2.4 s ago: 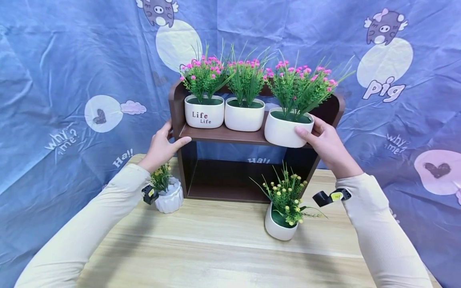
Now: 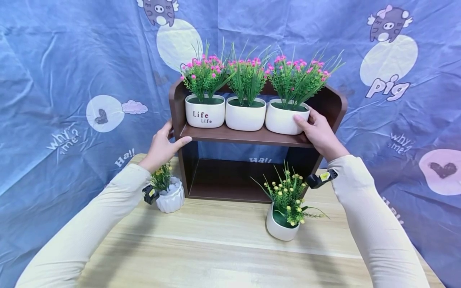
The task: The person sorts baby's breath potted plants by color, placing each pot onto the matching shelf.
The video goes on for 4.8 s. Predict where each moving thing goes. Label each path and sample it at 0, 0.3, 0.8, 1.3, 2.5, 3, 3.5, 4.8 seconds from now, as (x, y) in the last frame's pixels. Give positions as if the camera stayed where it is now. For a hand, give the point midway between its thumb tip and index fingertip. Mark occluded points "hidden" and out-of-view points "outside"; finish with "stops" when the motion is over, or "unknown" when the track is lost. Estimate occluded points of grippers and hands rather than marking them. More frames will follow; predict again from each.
left hand: (189, 125) (189, 125) (189, 126) (189, 126) (189, 126) (189, 126) (189, 125) (163, 129)
right hand: (302, 108) (302, 109) (304, 112) (310, 118) (343, 129) (334, 133) (322, 137) (320, 138)

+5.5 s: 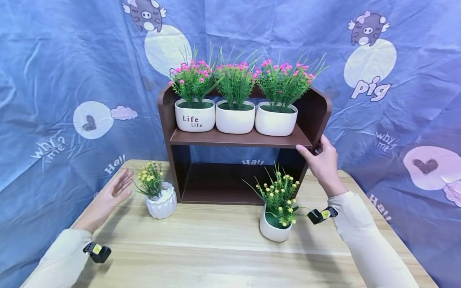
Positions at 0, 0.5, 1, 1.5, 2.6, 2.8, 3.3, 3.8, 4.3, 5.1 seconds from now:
yellow baby's breath in ribbed white pot: (159, 196) (159, 196) (159, 196) (159, 197) (158, 198) (158, 201) (173, 209) (197, 207) (215, 196) (213, 177)
left hand: (130, 180) (148, 204) (157, 203) (158, 204) (157, 207) (158, 208) (174, 216) (195, 212) (214, 201) (214, 181)

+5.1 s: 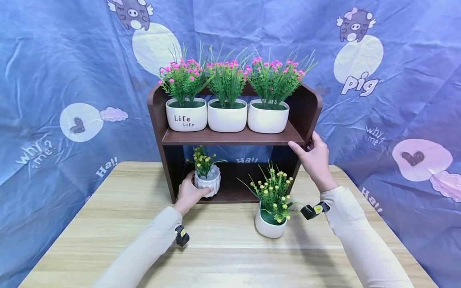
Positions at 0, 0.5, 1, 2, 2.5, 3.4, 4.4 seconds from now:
left hand: (208, 180) (206, 178) (206, 178) (205, 178) (201, 183) (213, 202) (250, 215)

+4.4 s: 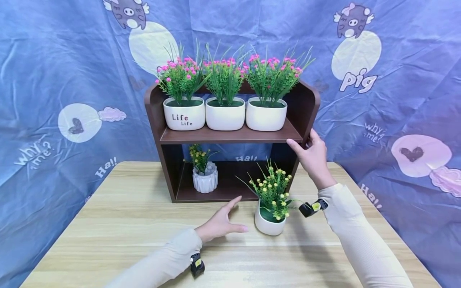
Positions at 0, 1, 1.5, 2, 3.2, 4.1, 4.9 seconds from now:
yellow baby's breath in smooth white oval pot: (271, 209) (271, 209) (271, 210) (271, 210) (251, 188) (245, 175) (244, 173)
left hand: (249, 213) (269, 210) (272, 210) (273, 211) (251, 192) (244, 177) (244, 176)

